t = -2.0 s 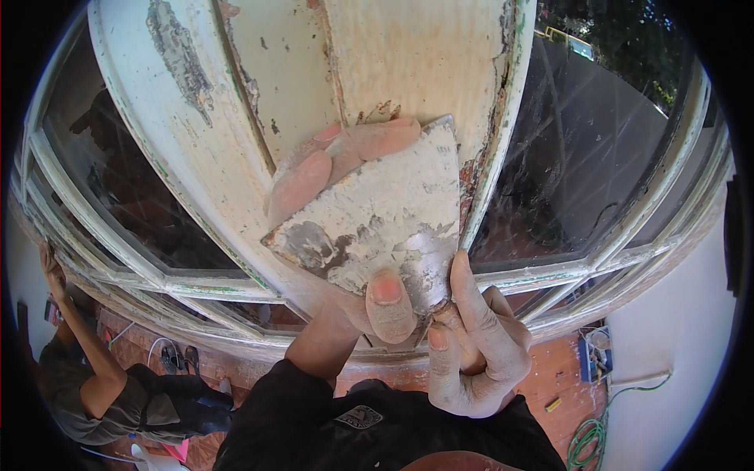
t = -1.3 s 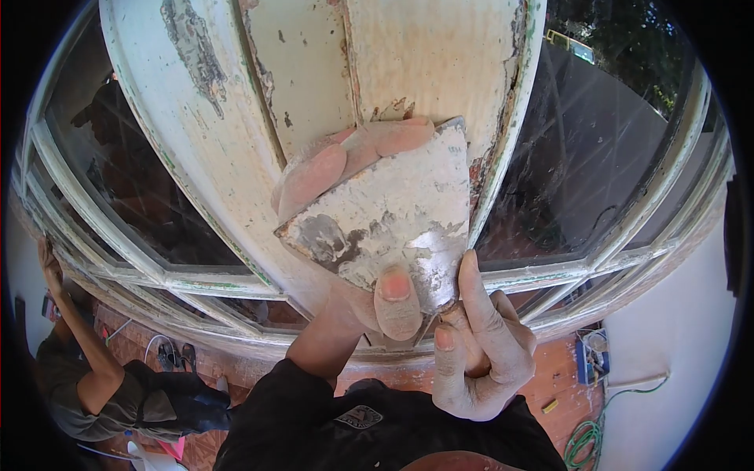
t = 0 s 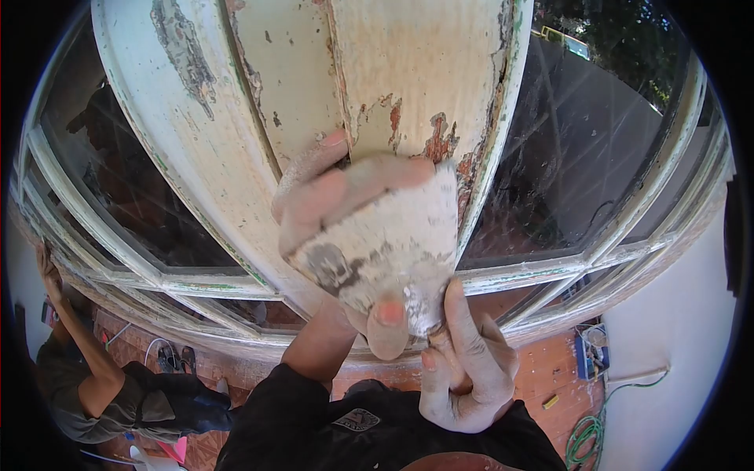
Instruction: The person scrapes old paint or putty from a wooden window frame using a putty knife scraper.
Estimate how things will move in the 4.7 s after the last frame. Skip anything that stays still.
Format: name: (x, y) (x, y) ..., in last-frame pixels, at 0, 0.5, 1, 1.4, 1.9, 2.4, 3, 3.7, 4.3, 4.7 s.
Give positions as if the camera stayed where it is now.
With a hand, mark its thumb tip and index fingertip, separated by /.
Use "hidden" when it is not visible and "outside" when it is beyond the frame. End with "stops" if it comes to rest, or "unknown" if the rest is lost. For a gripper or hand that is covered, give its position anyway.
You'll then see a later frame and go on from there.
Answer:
metal putty knife with wooden handle: (398, 257) (391, 258) (385, 256) (379, 249) (397, 259) (393, 256) (397, 246) (392, 251) (425, 257) (406, 260)
left hand: (420, 314)/(312, 163) (385, 321)/(313, 162) (370, 322)/(320, 178) (381, 384)/(302, 146) (421, 343)/(306, 169) (404, 332)/(306, 168) (419, 304)/(303, 163) (428, 313)/(295, 153) (468, 310)/(484, 270) (462, 280)/(465, 266)
right hand: (421, 339)/(452, 274) (415, 347)/(445, 283) (405, 344)/(434, 281) (393, 339)/(425, 281) (415, 347)/(442, 286) (418, 342)/(443, 277) (421, 342)/(446, 278) (423, 342)/(451, 277) (448, 345)/(475, 286) (421, 357)/(445, 300)

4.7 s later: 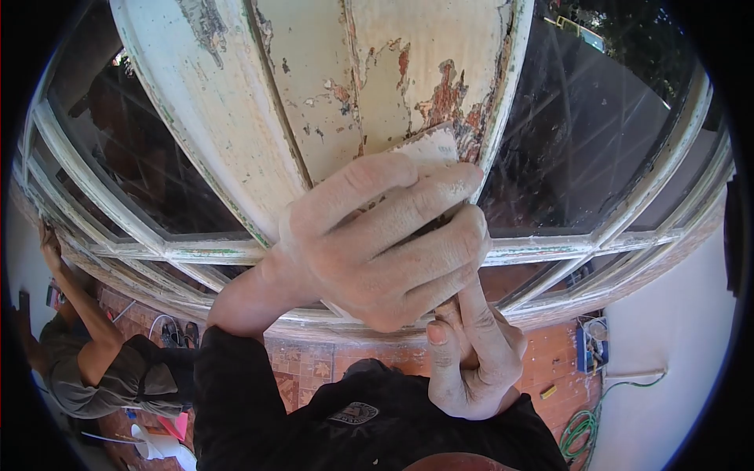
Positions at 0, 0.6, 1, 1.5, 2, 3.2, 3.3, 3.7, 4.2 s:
metal putty knife with wooden handle: (412, 218) (416, 214) (428, 208) (427, 211) (427, 201) (426, 314) (428, 329) (469, 336) (505, 343)
left hand: (470, 241)/(473, 226) (493, 265)/(453, 232) (511, 265)/(466, 232) (503, 267)/(466, 232) (492, 258)/(459, 226) (435, 330)/(443, 316) (436, 356)/(448, 332) (440, 224)/(408, 146) (401, 290)/(395, 264)
right hand: (424, 323)/(452, 261) (420, 320)/(453, 256) (437, 320)/(470, 252) (434, 320)/(465, 255) (430, 305)/(459, 246) (433, 352)/(439, 325) (436, 364)/(441, 341) (469, 371)/(475, 358) (499, 377)/(505, 361)

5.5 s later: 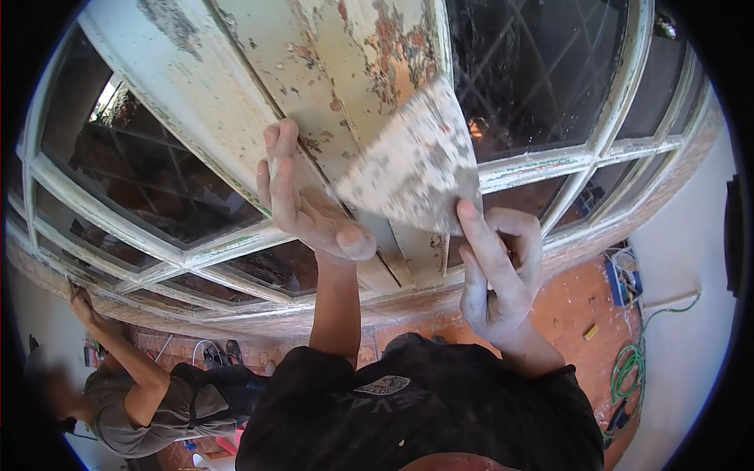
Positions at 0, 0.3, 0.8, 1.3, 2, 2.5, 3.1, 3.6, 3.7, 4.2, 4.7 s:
metal putty knife with wooden handle: (428, 179) (392, 148) (398, 139) (393, 115) (394, 108) (387, 108) (392, 109) stops
left hand: (353, 229)/(275, 149) (423, 224)/(385, 141) (448, 124)/(449, 95) (432, 107)/(437, 75) (422, 100)/(432, 74) (417, 106)/(428, 73) (437, 112)/(436, 70) (431, 100)/(430, 68) stops
right hand: (461, 246)/(455, 208) (433, 230)/(420, 179) (454, 219)/(445, 161) (465, 198)/(445, 142) (451, 186)/(436, 142) (428, 197)/(419, 137) (433, 197)/(425, 134) (433, 195)/(426, 132) (435, 194)/(427, 131) (455, 180)/(436, 137) (436, 185)/(424, 132)

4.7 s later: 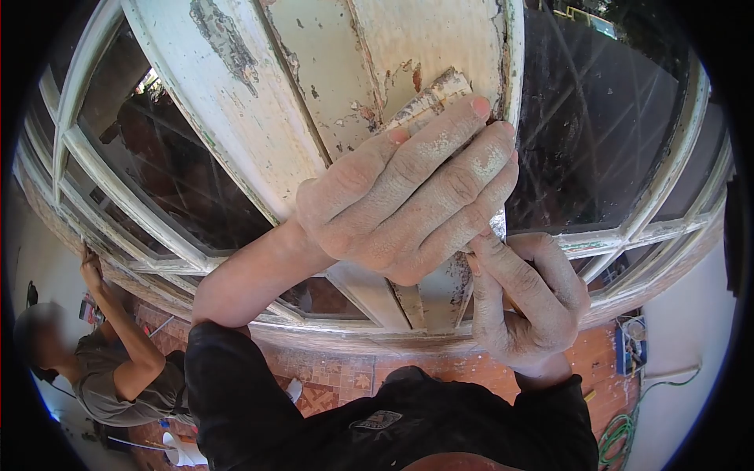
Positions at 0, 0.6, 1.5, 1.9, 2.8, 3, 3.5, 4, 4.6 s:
metal putty knife with wooden handle: (449, 188) (450, 188) (452, 188) (456, 187) (452, 189) (450, 158) (453, 186) (429, 81) (457, 186)
left hand: (486, 197)/(495, 155) (492, 182)/(495, 144) (523, 206)/(501, 182) (498, 197)/(494, 184) (500, 202)/(493, 184) (506, 173)/(492, 165) (497, 207)/(486, 186) (513, 121)/(492, 103) (499, 207)/(492, 183)
right hand: (473, 269)/(474, 224) (484, 243)/(479, 215) (478, 301)/(484, 253) (497, 274)/(496, 250) (473, 284)/(480, 252) (477, 261)/(487, 226) (474, 284)/(478, 250) (488, 208)/(484, 177) (471, 285)/(483, 251)

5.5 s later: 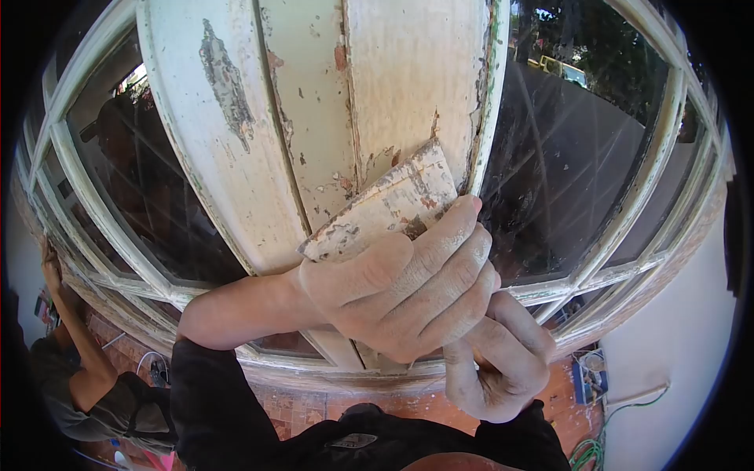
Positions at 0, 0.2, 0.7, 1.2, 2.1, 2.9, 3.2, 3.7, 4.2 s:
metal putty knife with wooden handle: (418, 253) (414, 226) (416, 226) (408, 272) (400, 278) (397, 274) (402, 271) (396, 262) (396, 261)
left hand: (481, 270)/(466, 258) (487, 245)/(466, 235) (482, 238)/(459, 231) (462, 294)/(437, 297) (468, 292)/(437, 299) (474, 287)/(441, 297) (482, 286)/(446, 300) (476, 285)/(437, 295) (473, 283)/(438, 300)
right hand: (443, 330)/(445, 312) (442, 314)/(448, 289) (445, 309)/(449, 286) (425, 339)/(425, 323) (413, 349)/(417, 337) (419, 352)/(422, 336) (421, 355)/(426, 336) (414, 346)/(414, 317) (417, 341)/(419, 324)

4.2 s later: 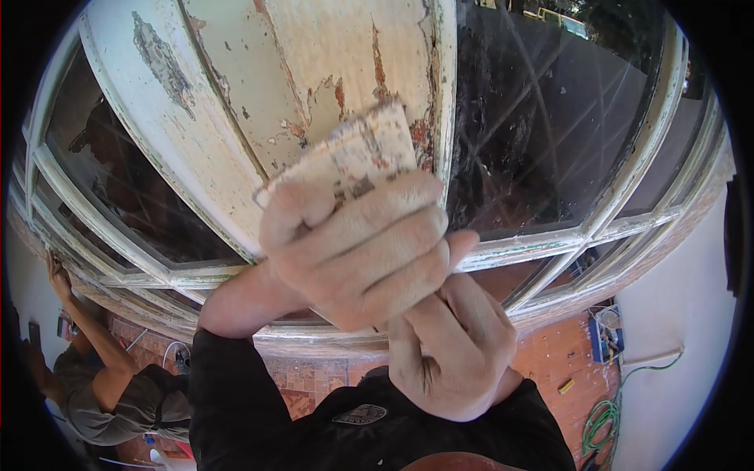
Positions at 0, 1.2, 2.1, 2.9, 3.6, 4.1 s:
metal putty knife with wooden handle: (368, 212) (507, 378) (472, 357) (443, 316) (295, 219) (327, 252)
left hand: (462, 231)/(420, 254) (461, 306)/(454, 273) (377, 379)/(380, 372) (398, 383)/(404, 371) (267, 210)/(206, 63) (181, 311)/(295, 188)
right hand: (404, 303)/(400, 283) (490, 396)/(516, 381) (468, 387)/(494, 361) (434, 360)/(459, 328) (349, 323)/(376, 242) (344, 353)/(385, 285)

